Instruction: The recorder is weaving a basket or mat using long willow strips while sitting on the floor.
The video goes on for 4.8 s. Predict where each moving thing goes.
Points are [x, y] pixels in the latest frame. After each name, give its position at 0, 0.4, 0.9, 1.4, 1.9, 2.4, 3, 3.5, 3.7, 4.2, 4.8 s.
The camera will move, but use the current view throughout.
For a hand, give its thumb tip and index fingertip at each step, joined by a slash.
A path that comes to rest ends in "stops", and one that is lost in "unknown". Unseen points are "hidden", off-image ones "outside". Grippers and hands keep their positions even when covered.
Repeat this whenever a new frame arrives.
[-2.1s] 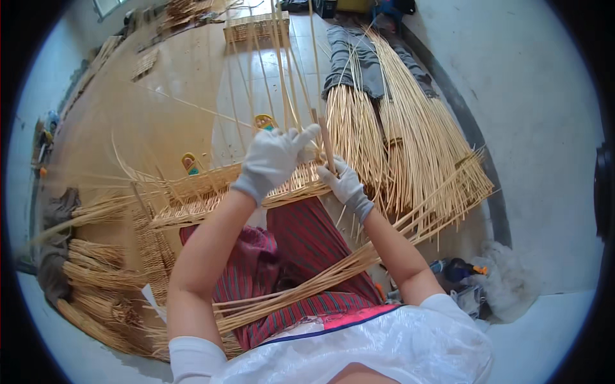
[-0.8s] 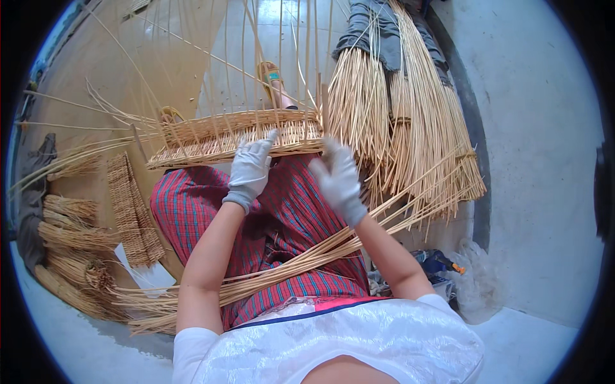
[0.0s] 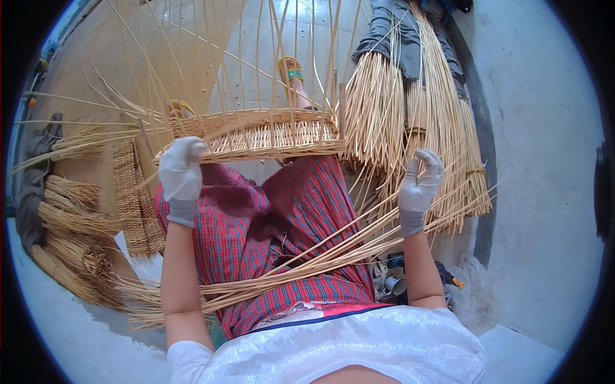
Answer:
partly woven willow basket: [255, 136] [255, 136] [255, 136] [255, 136] [231, 123] [240, 126] [272, 125] [271, 124] [258, 125] [226, 122] [239, 120]
long willow strip: [288, 149] [415, 153] [427, 159] [419, 149] [407, 132] [383, 128] [394, 107] [393, 118] [399, 122] [225, 192] [285, 57]
left hand: [214, 148]/[213, 143] [312, 175]/[312, 170] [261, 117]/[282, 97] [294, 120]/[291, 112] [320, 139]/[319, 140] [317, 136]/[315, 140] [322, 154]/[330, 121] [320, 155]/[323, 118] [319, 153]/[318, 111] [310, 132]/[298, 107] [326, 69]/[316, 67]
right hand: [406, 158]/[410, 153] [388, 154]/[387, 150] [405, 149]/[406, 149] [392, 143]/[392, 145] [385, 125]/[388, 128] [372, 111]/[374, 108] [367, 99]/[356, 100] [373, 110]/[355, 107] [403, 124]/[388, 119] [302, 120]/[305, 114] [309, 120]/[319, 119]

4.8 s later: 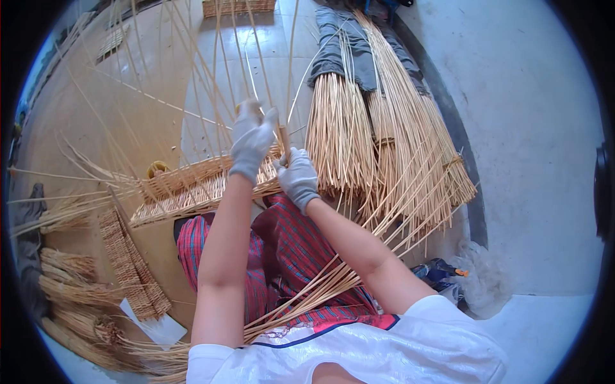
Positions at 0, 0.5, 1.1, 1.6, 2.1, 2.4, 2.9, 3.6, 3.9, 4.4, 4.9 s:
partly woven willow basket: [209, 187] [225, 185] [226, 183] [217, 176] [213, 155] [214, 151] [218, 149] [222, 167] [221, 186] [228, 198] [237, 199]
left hand: [282, 111]/[272, 110] [259, 150]/[255, 144] [196, 141]/[193, 123] [239, 155]/[237, 138] [242, 161]/[233, 139] [242, 151]/[230, 140] [253, 145]/[249, 129] [136, 153]/[127, 152] [178, 140]/[178, 118] [274, 216]/[285, 186] [272, 216]/[271, 186]
right hand: [277, 163]/[287, 160] [302, 155]/[300, 153] [296, 157]/[306, 143] [282, 162]/[271, 149] [272, 151]/[266, 127] [271, 142]/[264, 123] [256, 151]/[264, 128] [270, 175]/[271, 162] [280, 200]/[279, 192] [301, 223]/[296, 197] [298, 302]/[290, 296]

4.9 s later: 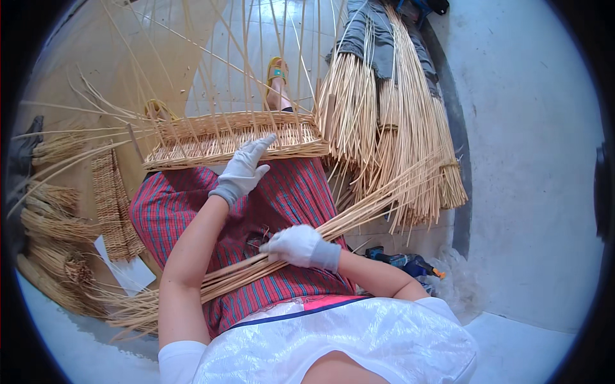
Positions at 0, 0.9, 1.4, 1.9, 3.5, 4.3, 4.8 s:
partly woven willow basket: [235, 140] [239, 118] [237, 121] [232, 139] [223, 138] stops
long willow strip: hidden [324, 184] [402, 87] [402, 125] hidden [387, 82] [387, 82]
long willow strip: hidden [269, 235] [269, 235] [269, 235] [269, 235] [313, 168] [308, 157]
left hand: [265, 166]/[272, 136] [275, 196]/[274, 194] [257, 139]/[265, 125] [244, 163]/[246, 127] [282, 131]/[279, 137] [274, 162]/[257, 137] [253, 150]/[254, 135]
right hand: [274, 258]/[267, 250] [301, 199]/[288, 193] [360, 94]/[359, 89] [369, 129]/[371, 131] [310, 89]/[322, 72] [388, 154]/[387, 143] [290, 158]/[288, 156]

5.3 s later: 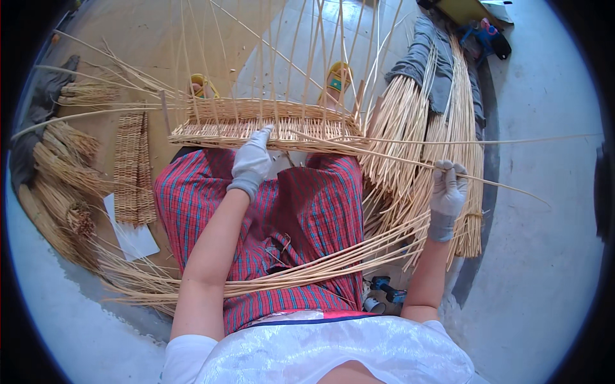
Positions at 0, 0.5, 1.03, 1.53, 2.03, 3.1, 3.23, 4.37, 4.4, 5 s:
partly woven willow basket: [264, 125] [265, 125] [274, 126] [272, 124] [274, 126] [276, 123] [276, 119] [285, 190] [288, 192] [301, 202]
long willow strip: [423, 165] [420, 144] [401, 122] [384, 103] hidden [453, 211] stops
left hand: [259, 145]/[267, 124] [304, 129]/[300, 128] [314, 140]/[309, 141] [309, 132]/[303, 140] [314, 120]/[295, 129] [269, 98]/[269, 89] [170, 91]/[160, 89] [152, 155]/[153, 156] [156, 161]/[156, 162] [223, 194]/[213, 176]
right hand: [450, 171]/[452, 166] [420, 145]/[421, 143] [394, 119]/[398, 120] [383, 108]/[387, 99] [347, 136]/[347, 128] [360, 117]/[368, 119] [366, 112]/[374, 117] [404, 163]/[401, 172] [404, 167]/[402, 176] [350, 214]/[377, 180]

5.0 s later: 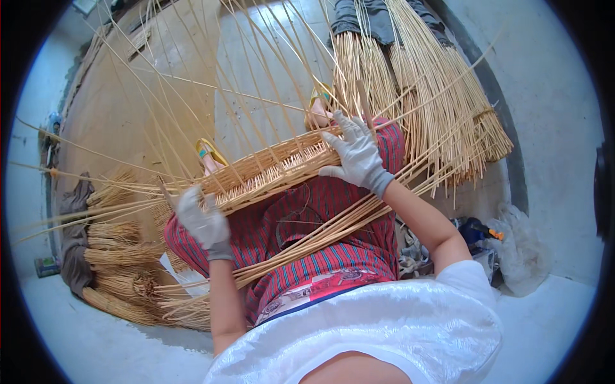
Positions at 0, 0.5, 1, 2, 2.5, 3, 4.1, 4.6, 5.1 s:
partly woven willow basket: [274, 173] [270, 175] [270, 182] [291, 167] [275, 164] [272, 171] stops
tape measure: hidden hidden hidden hidden hidden hidden hidden [374, 179] [296, 210]
loose bunch of willow strips: [322, 238] [322, 238] [322, 238] [322, 238] [322, 238] [341, 209] [352, 235] [363, 215] [340, 236]
left hand: [219, 196]/[205, 186] [289, 177]/[287, 155] [297, 187]/[293, 167] [273, 186]/[278, 162] [263, 185]/[270, 162] [328, 243]/[319, 223] [346, 237]/[340, 224] [362, 220]/[359, 197] [288, 202]/[288, 203]
right hand: [325, 164]/[328, 124] [320, 166]/[331, 133] [324, 176]/[332, 142] [296, 181]/[297, 157] [390, 239]/[392, 239] [335, 240]/[335, 240] [396, 225]/[400, 223] [381, 182]/[373, 168] [292, 212]/[289, 195]

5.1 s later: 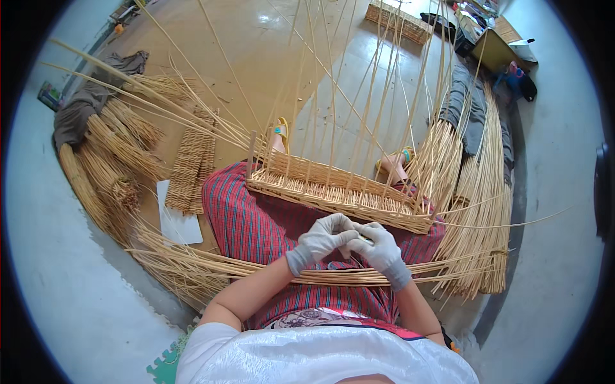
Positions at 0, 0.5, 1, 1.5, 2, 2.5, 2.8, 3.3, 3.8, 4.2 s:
partly woven willow basket: [336, 192] [336, 192] [336, 192] [336, 192] [336, 192] [336, 192] [343, 198] [347, 199] [360, 200] [363, 200]
long willow strip: [456, 205] [456, 205] [456, 205] [456, 205] [456, 205] [456, 205] [456, 205] [461, 224] [300, 203] [303, 153]
tape measure: [356, 242] [395, 179] [406, 174] [465, 198] [458, 197] [420, 245] [384, 290] [384, 300] stops
left hand: [355, 232]/[351, 232] [248, 110]/[253, 106] [253, 138]/[258, 136] [244, 130]/[251, 131] [237, 131]/[244, 132] [257, 124]/[260, 109] [413, 228]/[434, 201] [415, 226]/[430, 190] [395, 193]/[396, 186] [384, 171]/[382, 176]
right hand: [351, 241]/[353, 226] [389, 178]/[394, 179] [401, 171]/[407, 171] [455, 194]/[452, 184] [455, 196]/[447, 186] [414, 242]/[415, 220] [393, 261]/[393, 254] [452, 227]/[456, 228] [435, 191]/[437, 189] [410, 214]/[417, 209]

